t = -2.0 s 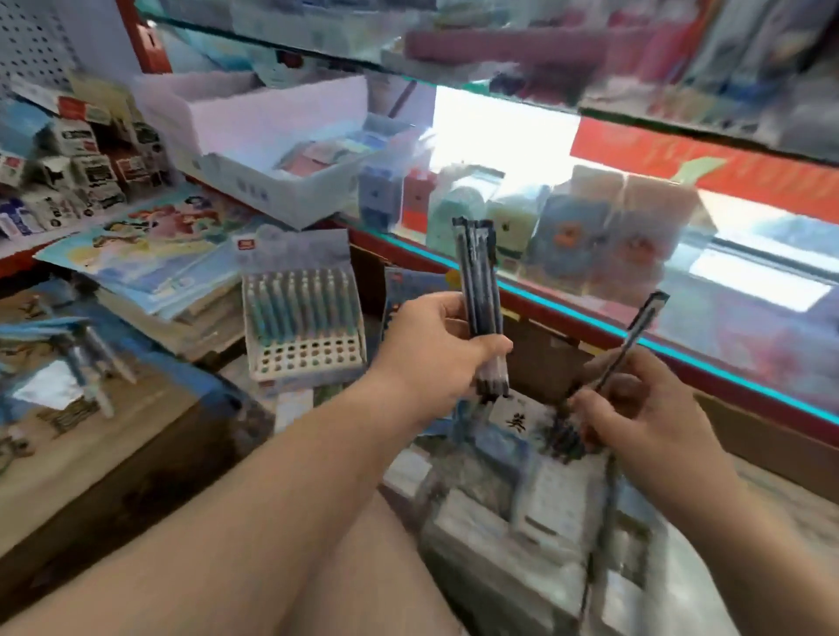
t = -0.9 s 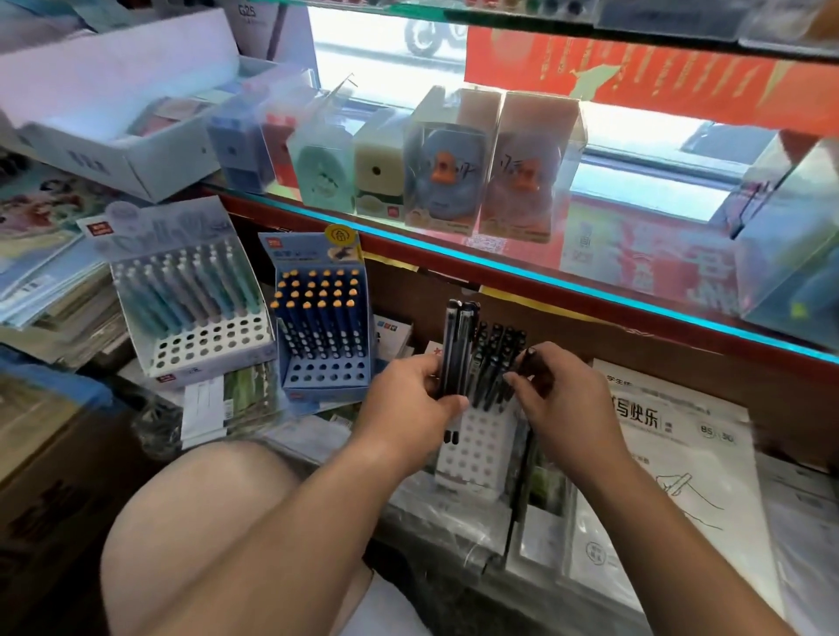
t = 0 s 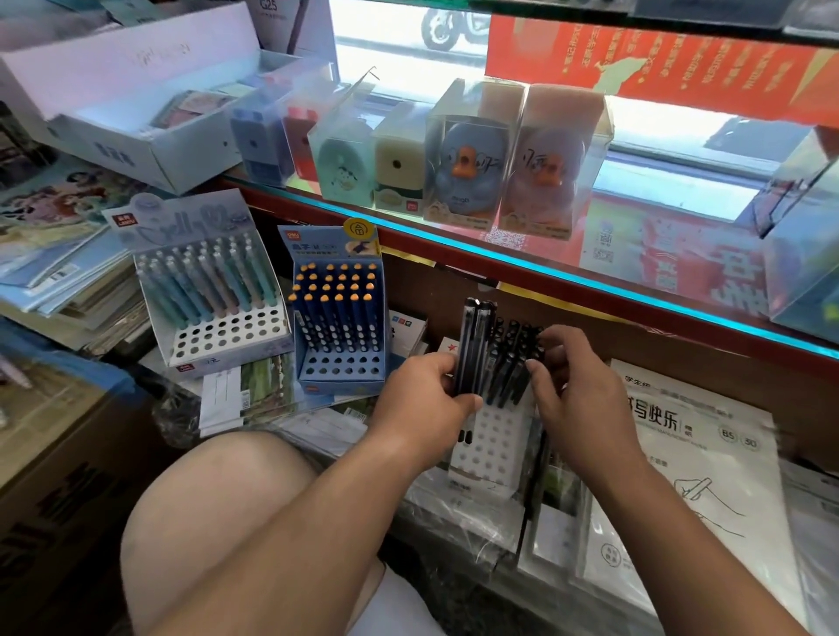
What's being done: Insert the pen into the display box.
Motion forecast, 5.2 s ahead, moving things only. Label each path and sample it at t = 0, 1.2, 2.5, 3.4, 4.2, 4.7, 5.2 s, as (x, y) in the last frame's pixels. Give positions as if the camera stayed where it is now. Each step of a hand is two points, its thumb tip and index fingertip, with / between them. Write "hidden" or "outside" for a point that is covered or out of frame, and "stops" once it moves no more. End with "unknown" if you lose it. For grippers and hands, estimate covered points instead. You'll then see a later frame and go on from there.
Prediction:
bunch of black gel pens: (472, 363) (450, 354) (471, 362) (465, 362) (467, 369) (469, 370) (490, 375)
black gel pen: hidden hidden (524, 369) (497, 387) hidden hidden hidden
left hand: (480, 394)/(487, 375) (461, 396)/(463, 385) (469, 409)/(477, 401) (466, 407)/(475, 401) (472, 420)/(480, 406) (476, 419)/(460, 398) (483, 412)/(475, 400)
right hand: (531, 359)/(537, 335) (493, 361)/(502, 348) (540, 344)/(536, 340) (500, 381)/(497, 373) (549, 344)/(547, 341) (536, 361)/(536, 347) (518, 381)/(517, 370)

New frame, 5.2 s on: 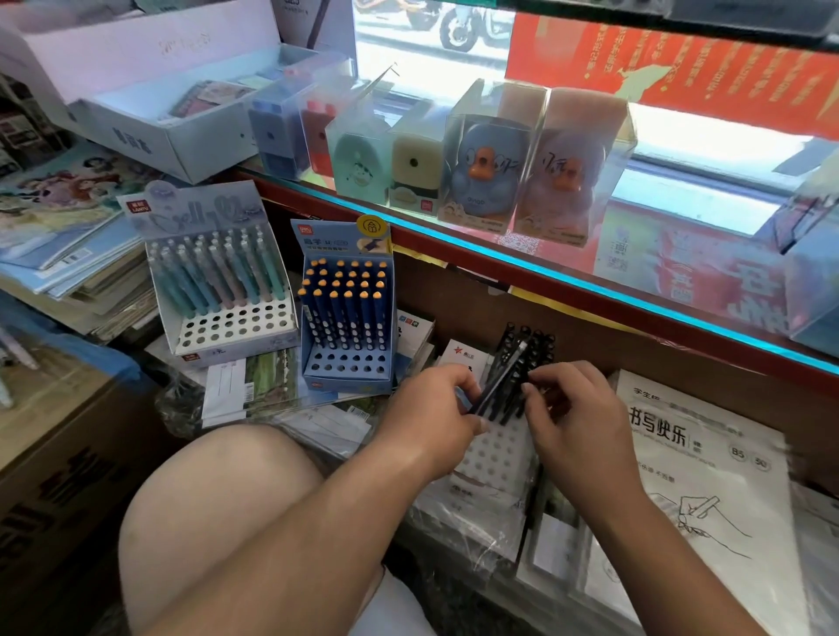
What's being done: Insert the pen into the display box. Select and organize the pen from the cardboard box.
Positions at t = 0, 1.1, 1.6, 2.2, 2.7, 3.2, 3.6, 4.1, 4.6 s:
bunch of black gel pens: (498, 380) (544, 389) (535, 396) hidden hidden hidden hidden hidden hidden
left hand: (489, 417)/(482, 404) (478, 483)/(480, 417) (488, 485)/(478, 410) (445, 361)/(404, 302) outside outside outside outside outside
right hand: (526, 388)/(526, 377) (551, 372)/(553, 359) (538, 384)/(544, 374) (462, 362)/(469, 323) outside outside outside outside outside

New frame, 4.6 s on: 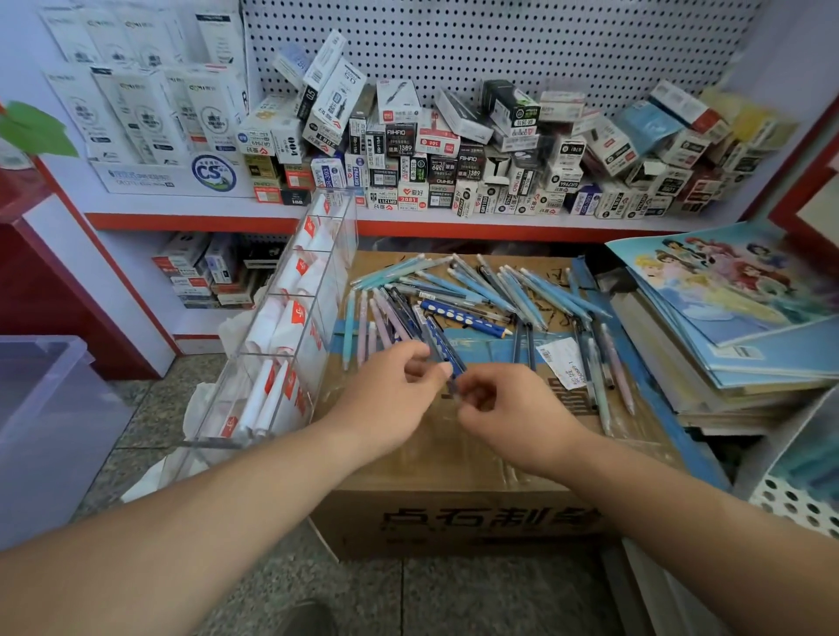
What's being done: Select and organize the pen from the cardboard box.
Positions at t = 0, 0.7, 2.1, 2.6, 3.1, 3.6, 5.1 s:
bunch of clear black gel pens: (443, 354) (410, 375) (445, 385) (465, 388) (456, 373) (450, 375) (479, 376)
left hand: (448, 362)/(441, 356) (424, 370)/(417, 385) (459, 389)/(462, 393) (480, 390)/(479, 396) (478, 386)/(476, 375) (469, 390)/(470, 377) (501, 403)/(497, 382)
right hand: (458, 407)/(446, 403) (464, 382)/(472, 371) (536, 388)/(543, 393) (545, 407)/(537, 409) (474, 408)/(474, 401) (507, 376)/(529, 384) (573, 370)/(582, 369)

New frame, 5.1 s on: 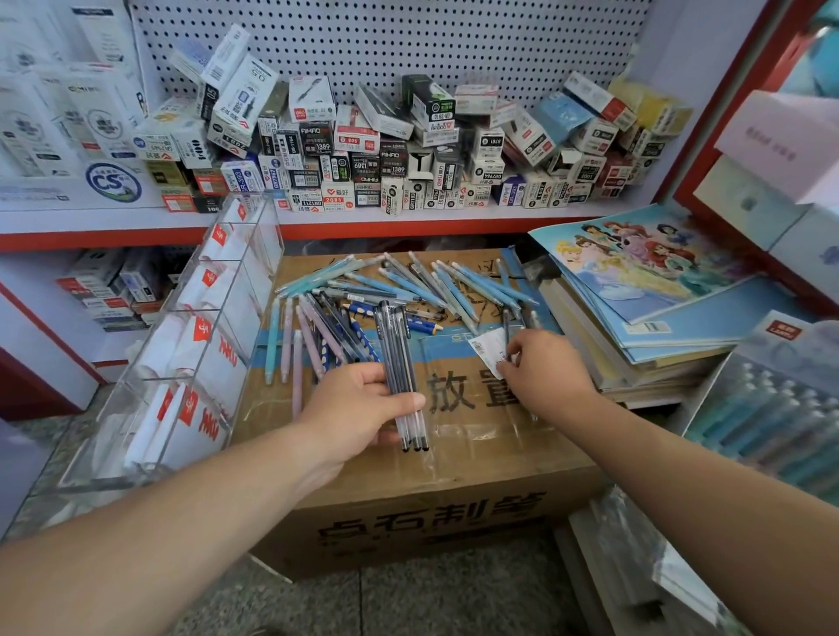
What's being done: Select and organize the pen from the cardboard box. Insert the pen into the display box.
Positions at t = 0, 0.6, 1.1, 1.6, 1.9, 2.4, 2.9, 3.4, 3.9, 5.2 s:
bunch of clear black gel pens: (401, 376) (414, 371) (727, 411) outside outside outside outside outside outside outside
black gel pen: (507, 334) (493, 339) outside hidden hidden hidden outside outside hidden hidden
left hand: (425, 401)/(420, 380) (436, 395)/(433, 376) (770, 467)/(758, 434) outside outside outside outside outside unknown
right hand: (501, 360)/(511, 358) (501, 368)/(499, 374) outside unknown

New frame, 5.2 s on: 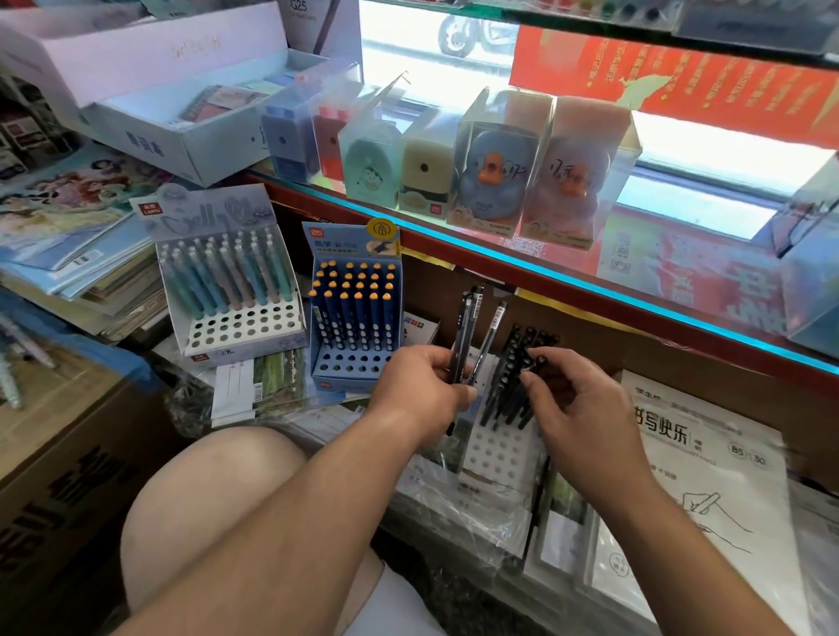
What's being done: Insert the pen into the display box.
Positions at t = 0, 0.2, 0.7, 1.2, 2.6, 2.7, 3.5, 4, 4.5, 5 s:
bunch of clear black gel pens: (467, 351) (467, 351) (469, 351) (501, 374) (493, 380) (502, 385) (483, 357) (490, 360) (493, 362) (509, 375)
left hand: (475, 393)/(475, 373) (476, 393)/(476, 372) (476, 395)/(478, 374) (502, 425)/(512, 403) (496, 420)/(508, 403) (503, 432)/(515, 418) (486, 396)/(481, 381) (487, 398)/(487, 382) (486, 401)/(491, 386) (495, 413)/(507, 402)
right hand: (525, 373)/(526, 346) (521, 377)/(522, 350) (515, 390)/(524, 368) (549, 341)/(550, 324) (537, 367)/(540, 352) (532, 358)/(533, 335) (554, 385)/(556, 364) (555, 387)/(557, 366) (544, 390)/(557, 380) (550, 374)/(558, 346)

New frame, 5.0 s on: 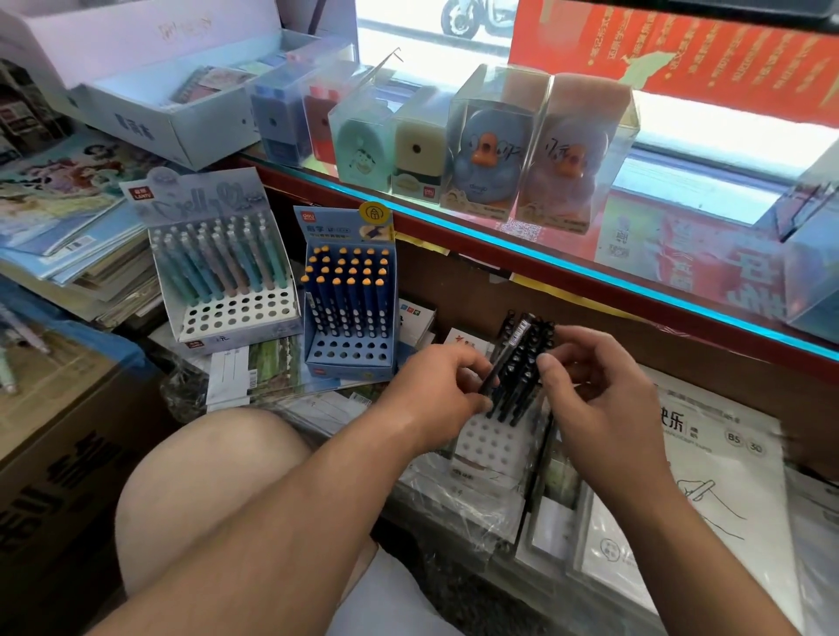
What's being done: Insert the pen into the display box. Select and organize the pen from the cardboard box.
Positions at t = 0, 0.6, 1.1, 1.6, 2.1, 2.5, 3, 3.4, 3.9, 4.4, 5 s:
bunch of clear black gel pens: (502, 361) (522, 383) (498, 392) (485, 395) hidden hidden hidden hidden hidden hidden hidden
left hand: (487, 399)/(499, 388) (484, 438)/(466, 392) (487, 460)/(465, 411) (485, 459)/(466, 413) (357, 310)/(330, 277) outside outside outside outside outside outside
right hand: (543, 360)/(551, 331) (552, 353)/(549, 331) (504, 371)/(503, 350) (493, 391)/(496, 380) (372, 348)/(371, 303) outside outside outside outside outside outside

